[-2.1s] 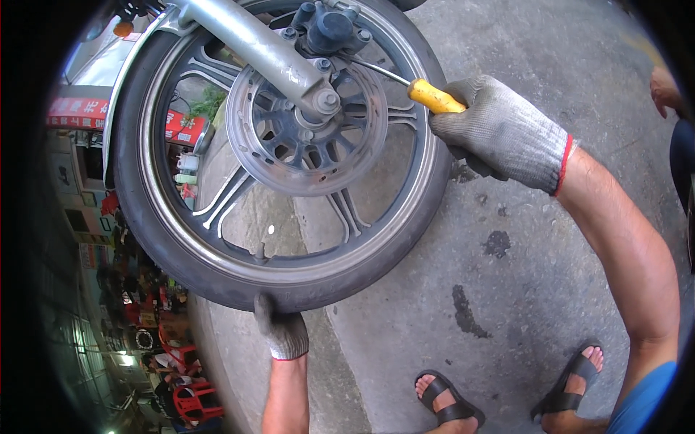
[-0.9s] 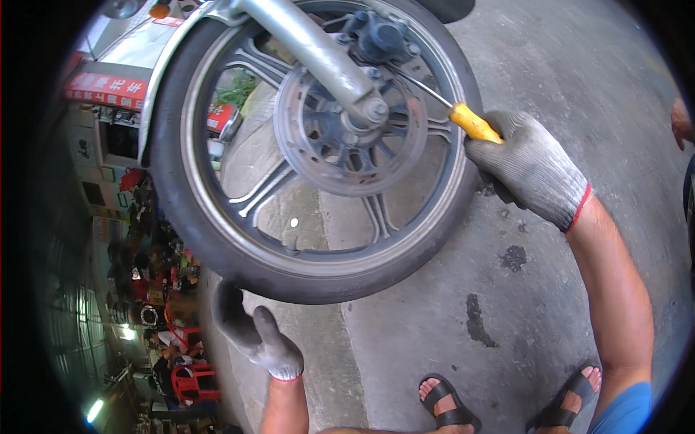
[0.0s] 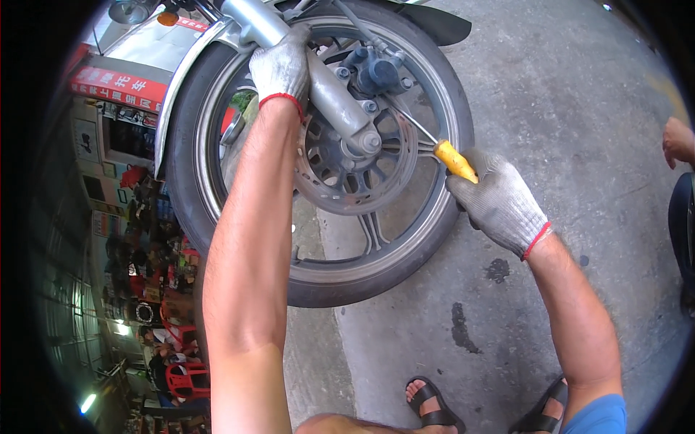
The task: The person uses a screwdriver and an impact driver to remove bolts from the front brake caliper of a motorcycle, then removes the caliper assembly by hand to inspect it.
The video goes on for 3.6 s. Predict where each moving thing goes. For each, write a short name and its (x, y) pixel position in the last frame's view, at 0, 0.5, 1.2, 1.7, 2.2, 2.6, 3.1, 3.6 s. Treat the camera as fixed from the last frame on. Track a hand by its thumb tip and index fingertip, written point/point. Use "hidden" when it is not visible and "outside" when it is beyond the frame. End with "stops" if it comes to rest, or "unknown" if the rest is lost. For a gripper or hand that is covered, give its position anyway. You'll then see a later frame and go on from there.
yellow-handled screwdriver: (445, 151) (454, 161) (462, 167) (470, 176) (466, 193) (466, 200) stops
left hand: (303, 30)/(297, 42) (312, 37)/(306, 51) (320, 44)/(312, 60) (336, 57)/(314, 71) (339, 66)/(310, 70) (338, 70)/(308, 71) (338, 74)/(310, 74) (338, 69)/(309, 77)
right hand: (456, 180)/(461, 176) (464, 189)/(469, 182) (468, 193)/(475, 183) (473, 195)/(483, 189) (458, 205)/(474, 204) (460, 212)/(474, 209) stops

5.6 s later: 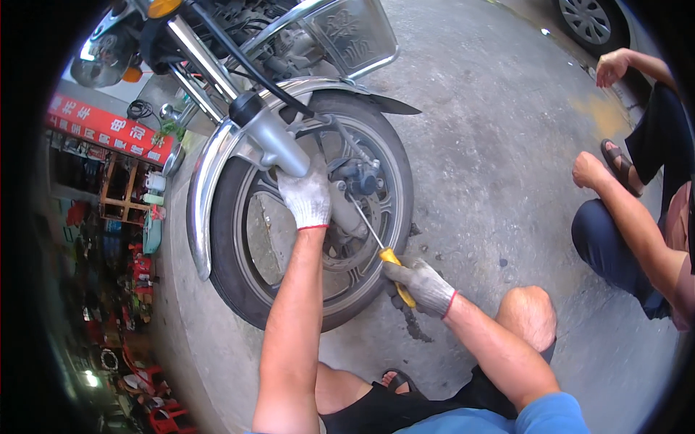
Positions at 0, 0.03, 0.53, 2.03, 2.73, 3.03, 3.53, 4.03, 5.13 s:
yellow-handled screwdriver: (388, 256) (385, 255) (389, 239) (377, 250) (375, 254) (373, 256) (373, 257) (382, 251) (383, 246)
right hand: (387, 267)/(390, 279) (383, 266)/(386, 278) (390, 244)/(388, 259) (369, 258)/(370, 271) (369, 266)/(373, 276) (367, 268)/(370, 274) (367, 268)/(369, 271) (377, 266)/(377, 273) (379, 260)/(384, 268)

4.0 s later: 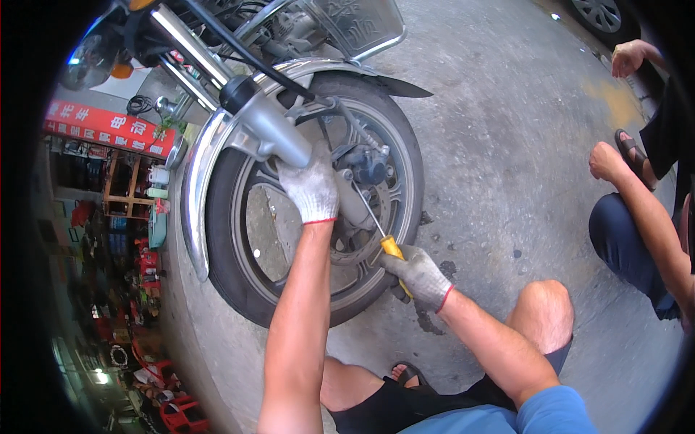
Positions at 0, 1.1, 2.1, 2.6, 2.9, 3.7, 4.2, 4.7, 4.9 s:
yellow-handled screwdriver: (389, 244) (391, 239) (417, 226) (412, 225) (410, 228) (424, 233) (370, 156) (303, 134) (299, 118)
left hand: (320, 145)/(291, 140) (327, 134)/(301, 136) (325, 134)/(300, 140) (323, 134)/(297, 139) (322, 133)/(298, 139) (323, 130)/(298, 131) (324, 128)/(302, 135) (310, 126)/(293, 128) (305, 117)/(297, 121)
right hand: (384, 260)/(384, 268) (386, 254)/(392, 262) (418, 233)/(418, 243) (411, 235)/(410, 239) (405, 241)/(410, 245) (432, 259)/(435, 239) (382, 139)/(379, 116) (268, 118)/(271, 97) (255, 94)/(262, 77)

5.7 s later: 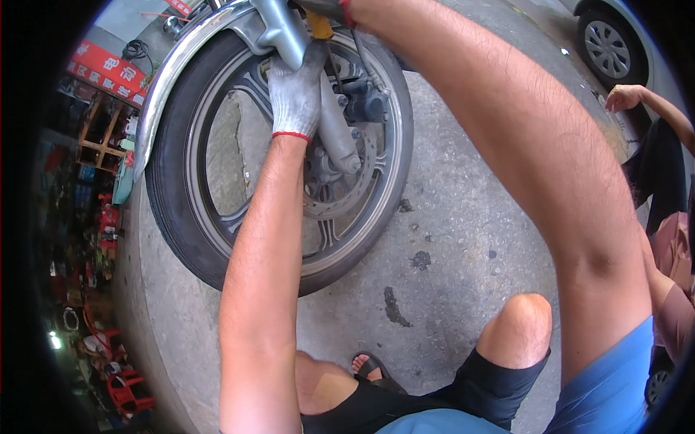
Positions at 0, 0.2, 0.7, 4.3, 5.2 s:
yellow-handled screwdriver: (320, 28) (319, 30) (316, 36) hidden (368, 56)
left hand: (321, 45)/(315, 52) (312, 48)/(307, 51) (320, 48)/(312, 52) (316, 32)/(310, 43) (307, 34)/(298, 46)

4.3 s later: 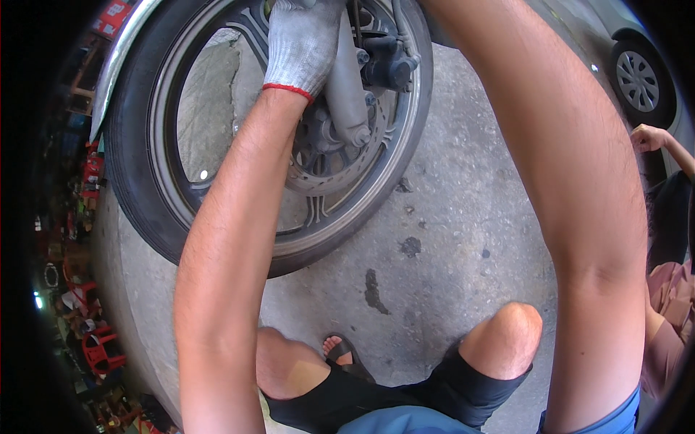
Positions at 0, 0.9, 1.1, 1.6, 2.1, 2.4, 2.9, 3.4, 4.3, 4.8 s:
yellow-handled screwdriver: hidden (418, 7) (490, 51) (473, 113) (425, 168) (419, 194) (423, 161) (448, 144) (427, 160) (456, 129)

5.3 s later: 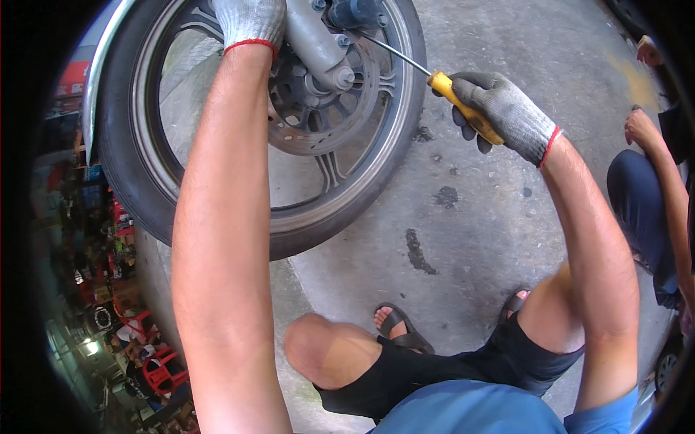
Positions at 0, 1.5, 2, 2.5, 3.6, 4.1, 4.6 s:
yellow-handled screwdriver: (440, 81) (435, 69) (418, 76) (407, 79) (402, 92) (409, 86) (409, 88)
right hand: (456, 83)/(448, 98) (443, 76)/(436, 85) (436, 82)/(432, 83) (413, 116)/(413, 102) (406, 119)/(412, 105) (416, 113)/(417, 102) (417, 114)/(418, 112)

